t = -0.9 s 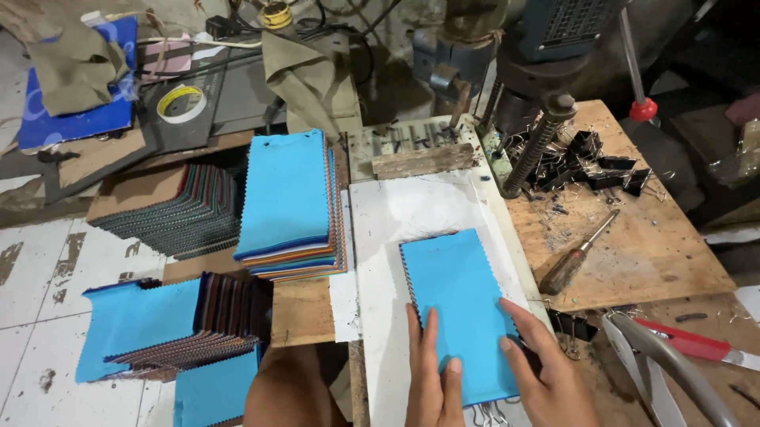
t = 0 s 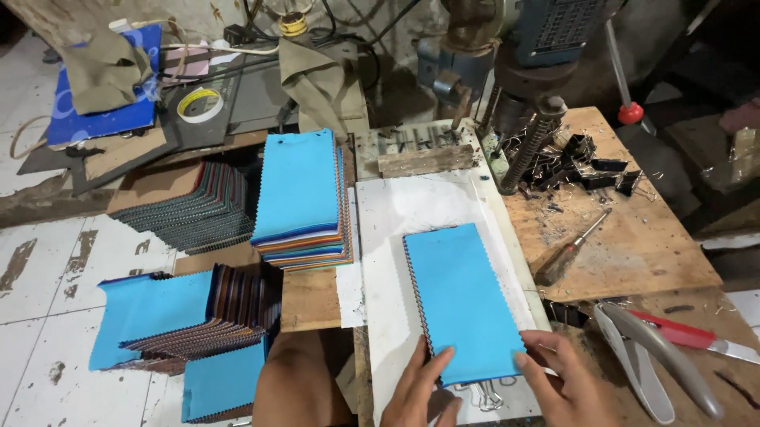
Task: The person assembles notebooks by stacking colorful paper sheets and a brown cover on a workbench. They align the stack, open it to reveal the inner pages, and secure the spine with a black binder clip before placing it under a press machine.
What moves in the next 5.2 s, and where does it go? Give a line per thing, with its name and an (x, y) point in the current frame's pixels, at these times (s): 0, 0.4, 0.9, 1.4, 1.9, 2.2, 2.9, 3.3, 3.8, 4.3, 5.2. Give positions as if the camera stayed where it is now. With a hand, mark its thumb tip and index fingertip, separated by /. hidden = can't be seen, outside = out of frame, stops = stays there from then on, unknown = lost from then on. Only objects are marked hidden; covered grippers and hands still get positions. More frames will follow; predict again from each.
clipped blue-topped swatch stack: (463, 302) (457, 293) (450, 296) (451, 307) (450, 299) (449, 242) (452, 202) (451, 195) stops
wooden-handled awl: (570, 251) (570, 251) (570, 251) (590, 256) (596, 258) (591, 242) stops
left hand: (457, 402)/(449, 347) (396, 359)/(413, 313) (415, 370)/(361, 323) (382, 327)/(360, 296) (403, 359)/(400, 331) (402, 297)/(401, 266) (406, 245)/(408, 213) (407, 235)/(406, 203) stops
right hand: (520, 357)/(520, 338) (493, 363)/(503, 345) (519, 258)/(491, 236) (538, 327)/(518, 310) (521, 331)/(517, 299) (512, 270)/(512, 243) (511, 231)/(513, 203) (516, 221)/(518, 192) (508, 161)/(512, 178) (507, 165)/(512, 162) (506, 178)/(509, 175)

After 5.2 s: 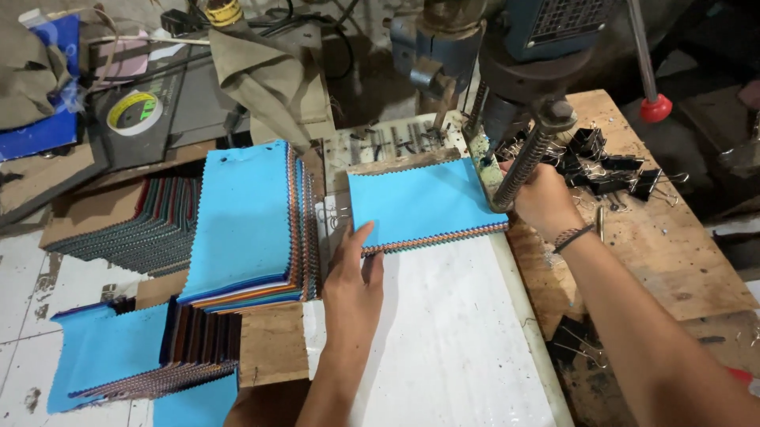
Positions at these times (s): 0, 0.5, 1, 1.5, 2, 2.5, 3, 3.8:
left hand: (380, 258)/(370, 224) (387, 255)/(362, 219) (388, 255)/(376, 222) (388, 258)/(380, 229) (384, 256)/(385, 229) (383, 255)/(384, 228) (385, 255)/(381, 229) (487, 248)/(468, 190)
right hand: (495, 179)/(499, 175) (506, 191)/(505, 184) (509, 201)/(509, 187) (510, 205)/(509, 210) (502, 205)/(509, 207) stops

